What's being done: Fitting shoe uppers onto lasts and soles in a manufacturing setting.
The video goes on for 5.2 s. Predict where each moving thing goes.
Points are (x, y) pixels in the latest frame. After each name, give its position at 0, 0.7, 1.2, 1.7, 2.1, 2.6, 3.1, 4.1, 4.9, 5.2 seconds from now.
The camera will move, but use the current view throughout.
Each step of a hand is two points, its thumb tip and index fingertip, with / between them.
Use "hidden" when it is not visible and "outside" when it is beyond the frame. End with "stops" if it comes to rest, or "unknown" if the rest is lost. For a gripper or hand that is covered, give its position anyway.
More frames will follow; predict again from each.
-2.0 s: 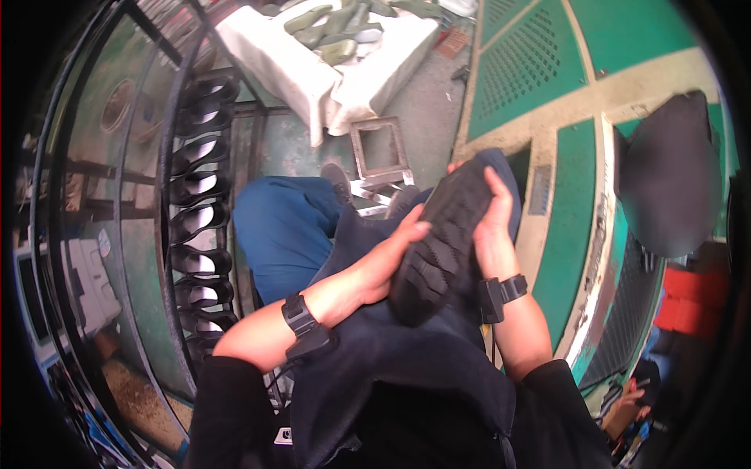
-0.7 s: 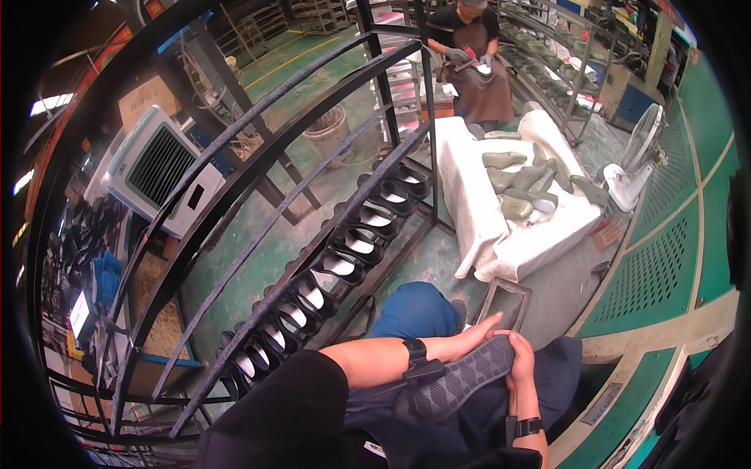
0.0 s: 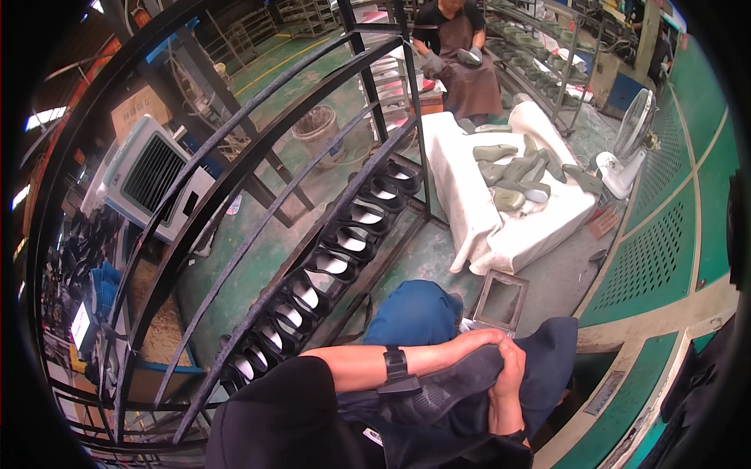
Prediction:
black slip-on shoe: (452, 383) (475, 387) (492, 371) (425, 286) (433, 292) (449, 342) (301, 374) (217, 398) stops
green shoe last: hidden hidden (515, 369) (503, 325) (537, 158) hidden hidden hidden hidden hidden
left hand: (500, 335)/(509, 340) (449, 380)/(467, 394) (427, 370)/(464, 363) (407, 324)/(416, 280) (414, 334)/(418, 274) (421, 371)/(428, 312) (322, 352)/(323, 350) (330, 363)/(335, 348) (436, 291)/(441, 278) (516, 373)/(531, 366)
right hand: (504, 346)/(490, 335) (531, 318)/(509, 316) (533, 343)/(512, 339) (517, 323)/(493, 326) (527, 219)/(506, 220) (560, 315)/(511, 293) (396, 338)/(384, 334) (495, 315)/(484, 311) unknown

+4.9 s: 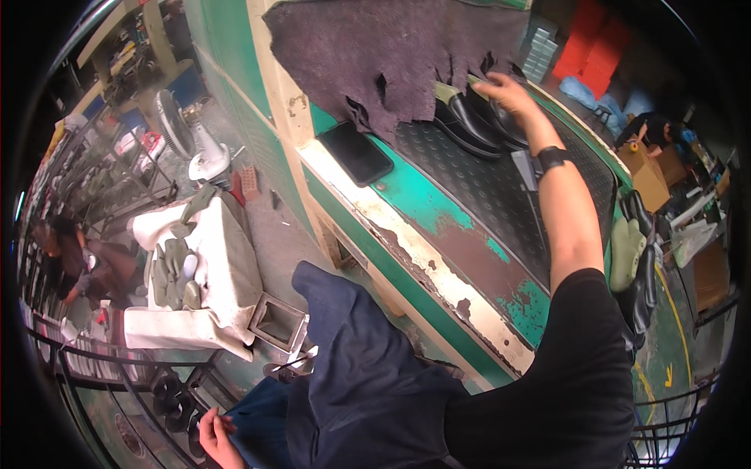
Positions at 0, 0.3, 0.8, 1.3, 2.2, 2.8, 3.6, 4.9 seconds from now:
black slip-on shoe: (499, 117) (482, 149) (398, 260) (312, 363) (299, 416) (284, 402) (292, 401) (293, 409)
green shoe last: (483, 87) (456, 93) hidden hidden hidden hidden hidden hidden
left hand: (219, 417)/(214, 408) (281, 371)/(279, 354) (316, 351)/(288, 297) (286, 377)/(300, 365) (263, 360)/(270, 346) (261, 392)/(276, 378) (282, 414)/(299, 398) (286, 446)/(299, 415)
right hand: (476, 84)/(486, 75) (402, 118)/(412, 113) (170, 278)/(176, 281) (285, 298)/(286, 307) (258, 361)/(256, 370) (246, 325)/(248, 350) (241, 329)/(243, 343) (267, 337)/(270, 346)

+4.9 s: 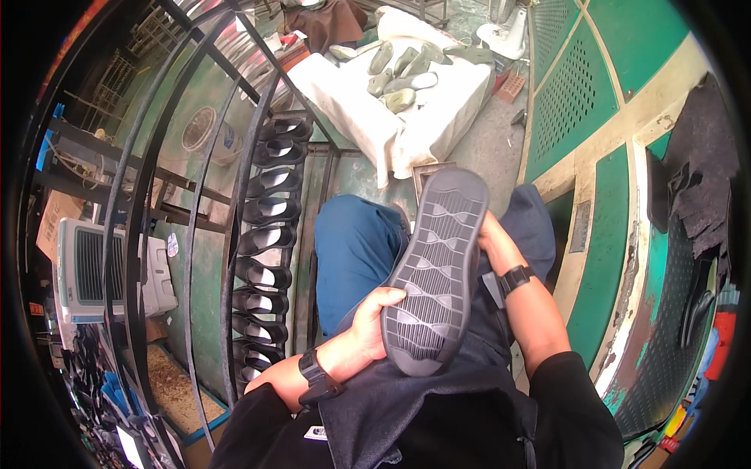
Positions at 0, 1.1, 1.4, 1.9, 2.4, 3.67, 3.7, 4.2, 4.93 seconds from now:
black slip-on shoe: (434, 272) (343, 234) (294, 254) (320, 385) (263, 337) (224, 123) stops
black slip-on shoe: hidden hidden hidden hidden hidden (685, 303) (685, 304) (687, 325) (428, 271)
left hand: (392, 292)/(430, 281) (326, 283)/(275, 226) (327, 267)/(323, 258) (310, 373)/(313, 376) (268, 333)/(267, 323) (337, 179)/(344, 163) (354, 179)/(361, 161) (574, 290)/(593, 226) (416, 213)/(410, 204)
right hand: (455, 197)/(442, 203) (401, 173)/(367, 202) (331, 233)/(314, 225) (339, 227)/(334, 235) (320, 245)/(317, 249) (695, 294)/(691, 317) (694, 295)/(689, 319) (712, 323)/(711, 276) (450, 200)/(438, 205)

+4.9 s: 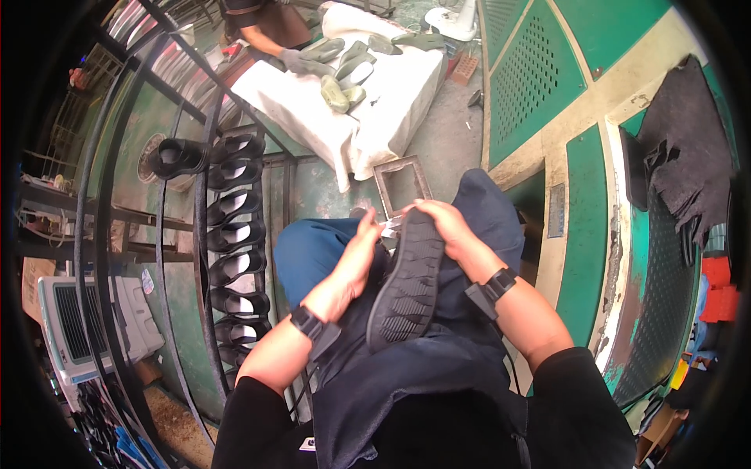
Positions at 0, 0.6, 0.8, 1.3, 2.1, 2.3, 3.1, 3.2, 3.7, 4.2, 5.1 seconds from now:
black slip-on shoe: (406, 281) (399, 295) (394, 286) (408, 255) (403, 269) (406, 266) (411, 275) (410, 280) (278, 233) (282, 285) (328, 175)
green shoe last: hidden hidden hidden hidden hidden hidden hidden hidden (419, 225) (378, 92) hidden
left hand: (384, 226)/(376, 214) (391, 215)/(410, 215) (384, 210)/(398, 208) (388, 270)/(407, 262) (367, 271)/(407, 271) (379, 260)/(416, 263) (390, 277)/(388, 247) (385, 288)/(386, 255) (245, 320)/(316, 217) (267, 338)/(270, 274) (361, 207)/(342, 186)
right hand: (418, 205)/(407, 212) (403, 228)/(392, 230) (410, 210)/(395, 218) (451, 175)/(423, 170) (437, 193)/(416, 187) (448, 188)/(417, 186) (462, 164)/(421, 162) (441, 174)/(415, 168) (463, 236)/(420, 243) (408, 78)/(376, 92) (410, 201)/(392, 186)

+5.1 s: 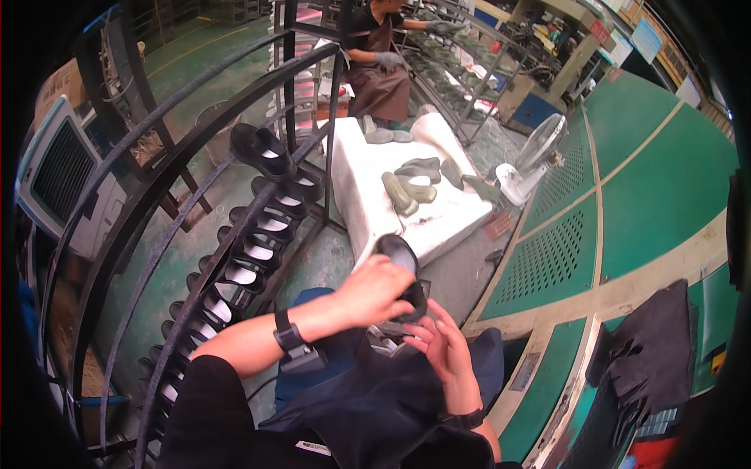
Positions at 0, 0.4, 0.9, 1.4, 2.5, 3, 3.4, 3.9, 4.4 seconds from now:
black slip-on shoe: (400, 276) (276, 118) (284, 126) stops
left hand: (408, 310)/(403, 288) (300, 158)/(304, 137) (276, 194)/(264, 161) (280, 179)/(272, 148) (340, 289)/(341, 282) (378, 303)/(377, 295) (378, 295)/(377, 288) (401, 300)/(404, 292) (475, 380)/(502, 345)
right hand: (439, 322)/(427, 305) (434, 344)/(419, 338) (428, 330)/(415, 325) (426, 331)/(412, 326) (629, 399)/(628, 400) (625, 408)/(625, 418) unknown

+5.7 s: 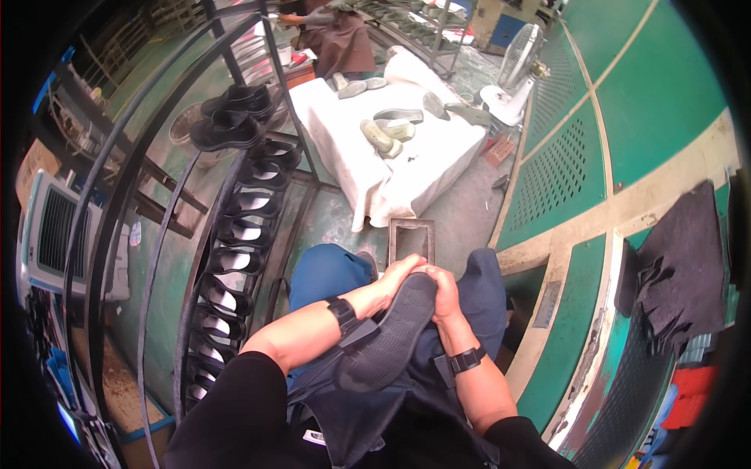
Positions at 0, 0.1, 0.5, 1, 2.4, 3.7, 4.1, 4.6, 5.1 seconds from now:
black slip-on shoe: (388, 333) (383, 335) (387, 336) (392, 309) (302, 249) (305, 258) (182, 176) hidden hidden
green shoe last: hidden hidden hidden hidden (388, 288) (328, 107) (328, 107) hidden hidden
left hand: (420, 259)/(428, 266) (412, 260)/(421, 270) (406, 272)/(424, 275) (358, 306)/(388, 315) (293, 289)/(300, 248) (340, 332)/(316, 295) (219, 186)/(210, 170) (322, 264)/(325, 251) (347, 255)/(344, 240)
right hand: (430, 271)/(411, 272) (424, 273)/(406, 274) (415, 292)/(400, 287) (445, 241)/(419, 238) (415, 284)/(389, 297) (349, 273)/(333, 241) (339, 279)/(323, 275) (474, 214)/(457, 211) (674, 315)/(672, 316)

